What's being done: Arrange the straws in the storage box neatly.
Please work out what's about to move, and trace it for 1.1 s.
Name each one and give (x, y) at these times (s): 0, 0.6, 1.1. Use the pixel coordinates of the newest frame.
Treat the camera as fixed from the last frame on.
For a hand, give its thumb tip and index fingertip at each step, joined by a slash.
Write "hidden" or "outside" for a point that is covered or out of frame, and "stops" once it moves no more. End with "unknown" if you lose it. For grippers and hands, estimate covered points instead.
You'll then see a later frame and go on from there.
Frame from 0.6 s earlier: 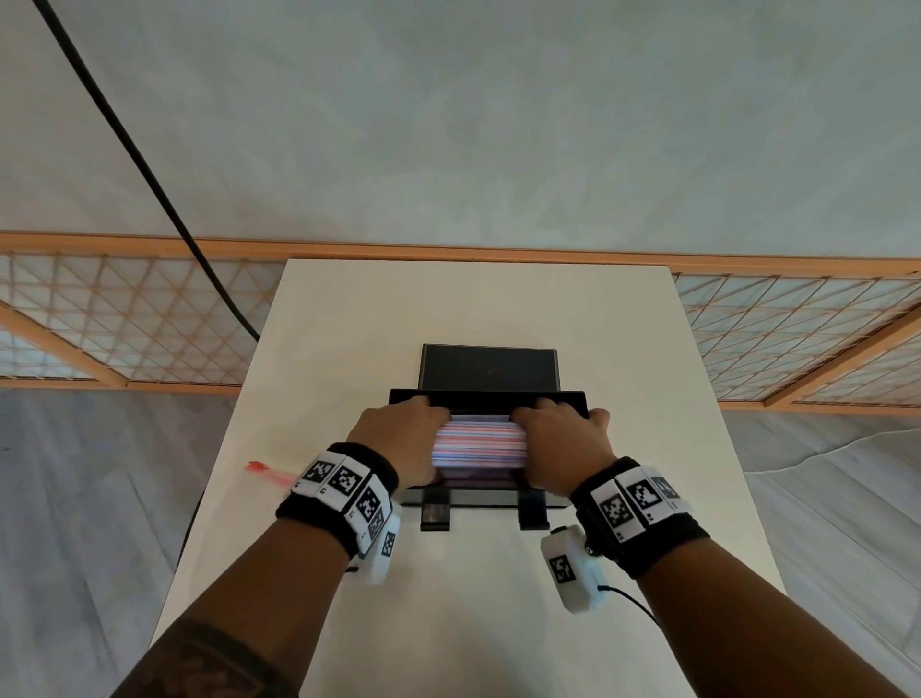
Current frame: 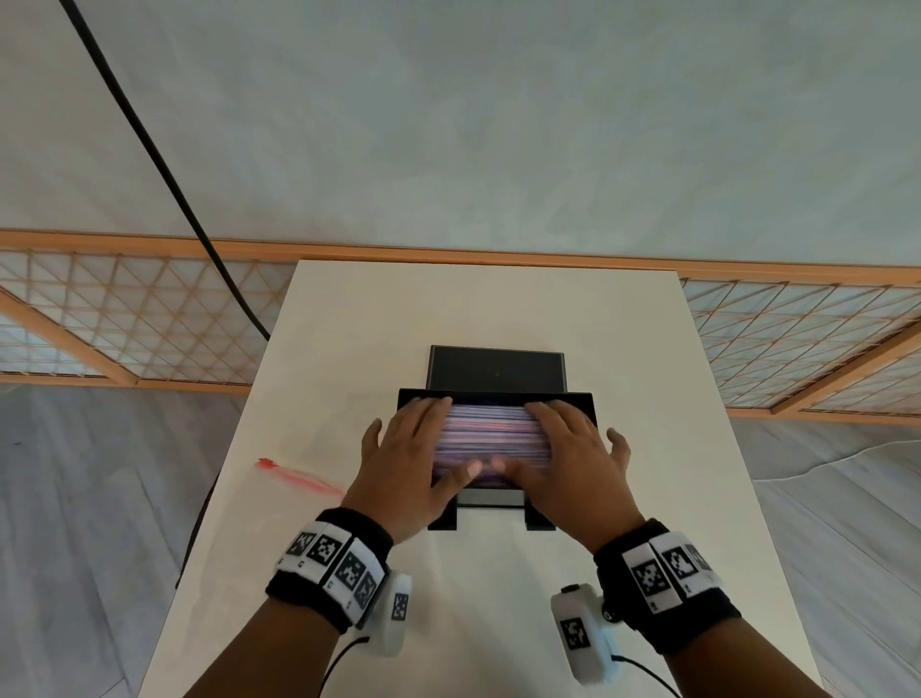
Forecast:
left hand: (477, 461)/(449, 400) (404, 417)/(398, 380) (387, 396)/(413, 380)
right hand: (493, 459)/(528, 406) (596, 418)/(587, 406) (604, 423)/(598, 391)

